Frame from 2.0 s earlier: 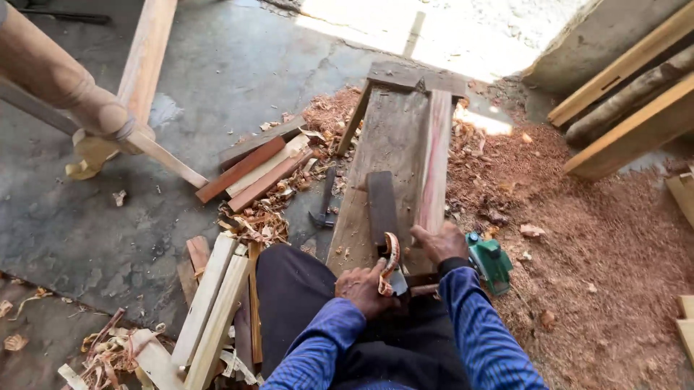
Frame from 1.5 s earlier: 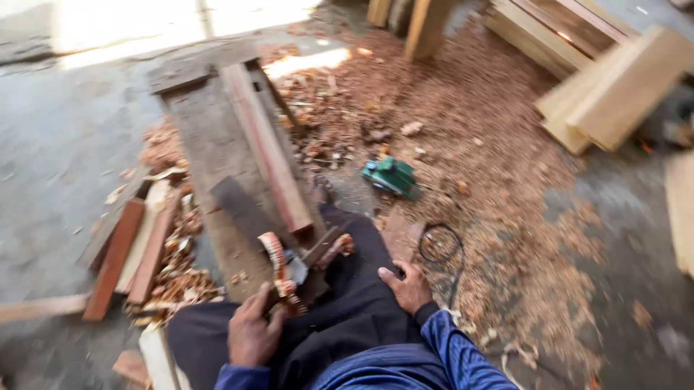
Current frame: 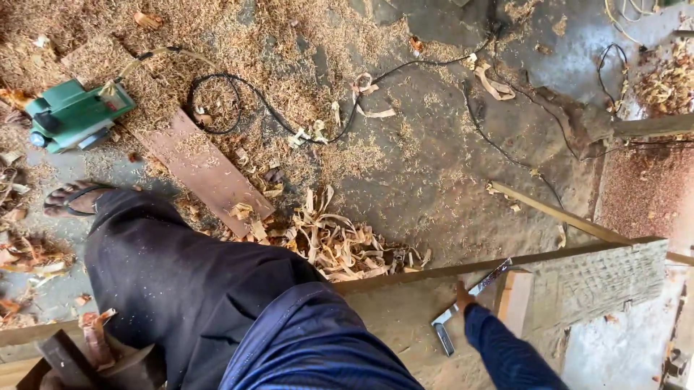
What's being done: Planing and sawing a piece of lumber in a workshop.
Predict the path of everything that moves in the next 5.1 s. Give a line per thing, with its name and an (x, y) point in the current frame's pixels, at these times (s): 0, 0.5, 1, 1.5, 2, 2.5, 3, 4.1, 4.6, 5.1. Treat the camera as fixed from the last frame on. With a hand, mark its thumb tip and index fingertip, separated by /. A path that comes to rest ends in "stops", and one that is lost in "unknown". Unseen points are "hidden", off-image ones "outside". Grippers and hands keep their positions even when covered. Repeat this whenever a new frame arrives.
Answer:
metal try square with black handle: (468, 297) (411, 276) (345, 252) (270, 225) (323, 173) outside (58, 310) (43, 328) (45, 338) (61, 361)
left hand: (156, 275)/(108, 280) (83, 362)/outside outside outside outside outside outside outside outside outside

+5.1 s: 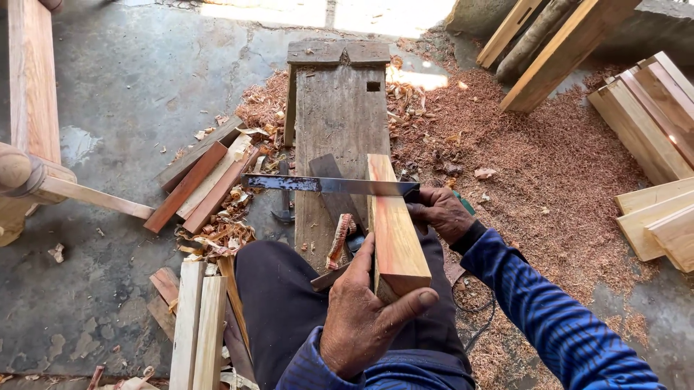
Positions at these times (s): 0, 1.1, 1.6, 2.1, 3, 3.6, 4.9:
red-streaked wooden block: (393, 224) (349, 98) stops
dark wooden hand plane: (342, 214) (343, 228) (330, 231) (337, 212) (354, 192) (342, 90) (338, 60)
metal try square with black handle: (342, 186) (401, 144) (377, 134) (370, 110) stops
long curled wood shaving: (340, 238) (340, 238) (340, 238) (340, 238) (103, 224) (162, 278) (162, 278)
left hand: (434, 293)/(377, 229) (381, 220)/(343, 180) (354, 242)/(306, 211) (359, 222)/(311, 188) (340, 237)/(300, 176) (353, 138)/(324, 97) (334, 84)/(323, 59)
right hand: (404, 207)/(397, 205) (405, 182)/(404, 186) (386, 167)/(385, 183) (387, 237)/(367, 204) (354, 228)/(357, 201) (348, 124)/(348, 105) (343, 89)/(345, 70)

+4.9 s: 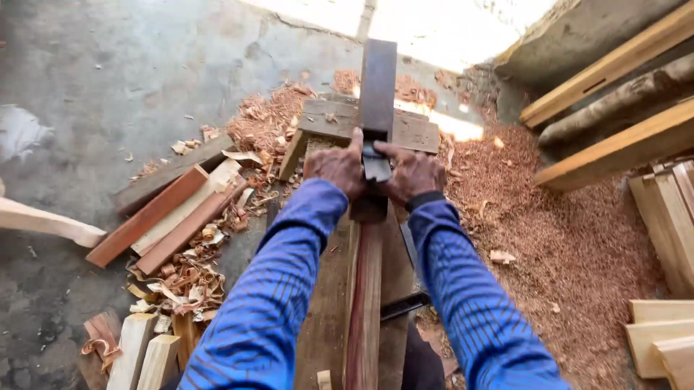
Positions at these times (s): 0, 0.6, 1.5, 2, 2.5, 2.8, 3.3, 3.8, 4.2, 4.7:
dark wooden hand plane: (374, 135) (364, 312) (371, 121) (361, 331) (364, 238) (368, 130) (360, 183) (354, 374) (361, 99) (352, 263)
left hand: (362, 169)/(353, 127) (344, 366)/(338, 315) (368, 158)/(350, 122) (341, 386)/(334, 335) (345, 292)/(335, 240) (359, 168)/(348, 127) (350, 223)/(334, 168) outside/(329, 367) (355, 150)/(343, 109) (339, 316)/(330, 267)
right hand: (372, 174)/(380, 145) (371, 369)/(366, 330) (358, 162)/(370, 127) outside/(362, 350) (363, 295)/(368, 257) (367, 164)/(373, 141) (363, 218)/(372, 179) outside/(357, 378) (364, 151)/(374, 125) (361, 319)/(357, 280)

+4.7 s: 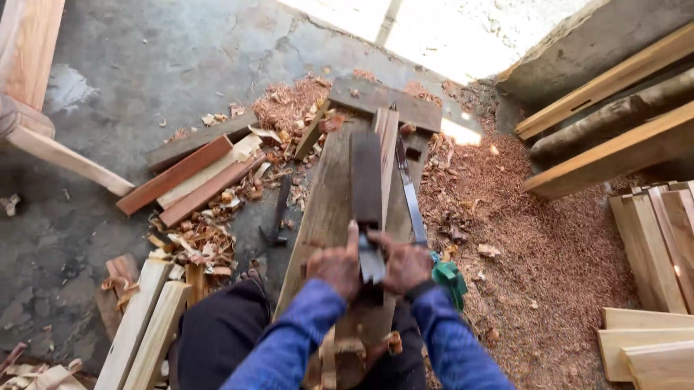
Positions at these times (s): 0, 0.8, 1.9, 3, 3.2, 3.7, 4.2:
dark wooden hand plane: (368, 219) (370, 243) (370, 191) (365, 199) (356, 315) (383, 79) (382, 125)
left hand: (352, 264)/(348, 223) (348, 313)/(346, 264) (346, 240)/(351, 199) (354, 264)/(349, 221) (339, 371)/(340, 335) (372, 131)/(365, 103) (362, 158)/(366, 127)
right hand: (371, 265)/(371, 233) (360, 319)/(368, 278) (363, 244)/(370, 215) (370, 264)/(369, 226) (376, 364)/(363, 342) (380, 142)/(383, 120) (375, 164)/(382, 145)

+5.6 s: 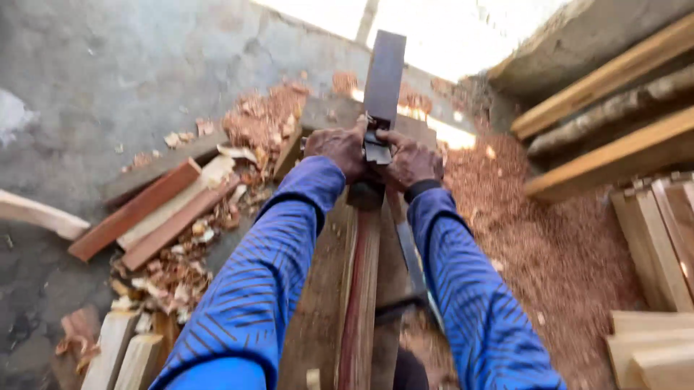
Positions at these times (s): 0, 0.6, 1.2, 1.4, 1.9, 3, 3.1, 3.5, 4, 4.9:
red-streaked wooden block: (359, 287) (359, 287) (359, 287) (360, 254) outside outside outside outside outside outside
dark wooden hand plane: (377, 121) (307, 361) outside stops
metal try square with black handle: (410, 260) (410, 260) (409, 240) (449, 280) (471, 302) (361, 237) (359, 237) (358, 240) (353, 253) (353, 333)
left hand: (368, 158)/(362, 119) (309, 386)/(302, 344) outside/(314, 348) (380, 370)/(336, 336) outside outside outside outside outside outside
right hand: (369, 156)/(381, 137) outside/(344, 344) (405, 267)/(407, 275) (445, 310)/(445, 311) (480, 351)/(480, 346) (406, 270)/(401, 269) (405, 268)/(400, 266) (402, 273)/(398, 269) (405, 286)/(399, 280) (427, 375)/(415, 362)

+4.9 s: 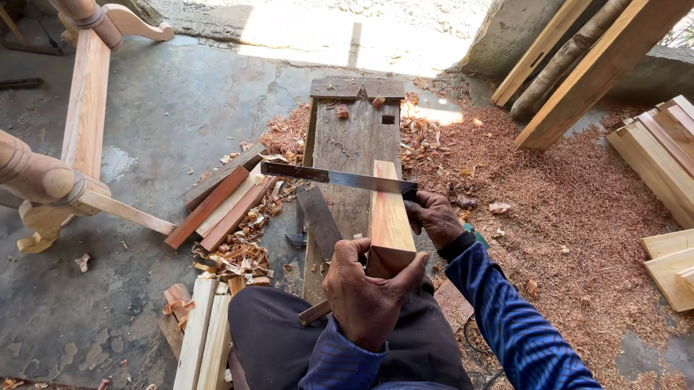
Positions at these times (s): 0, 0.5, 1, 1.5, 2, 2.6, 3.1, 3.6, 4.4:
red-streaked wooden block: (389, 217) (391, 217) (388, 210) (371, 174) (362, 175) (362, 167) stops
dark wooden hand plane: (322, 225) (322, 225) (322, 225) (322, 225) (322, 225) (330, 250) (338, 264) (366, 220) (350, 99)
metal try square with black handle: (347, 180) (347, 192) (342, 197) (412, 170) (404, 160) (392, 157) stops
left hand: (423, 259)/(368, 244) (427, 260)/(372, 245) (426, 253)/(372, 241) (400, 236)/(370, 207) (383, 252)/(362, 216) (346, 275)/(322, 246) (310, 249)/(310, 255) (381, 295)/(346, 230) (360, 123)/(340, 96)
right hand: (404, 201)/(397, 202) (408, 216)/(399, 211) (408, 221)/(398, 212) (433, 209)/(431, 209) (413, 202)/(409, 204) (366, 314)/(362, 270) (348, 318)/(351, 280) (360, 266)/(372, 231) (358, 133)/(359, 110)

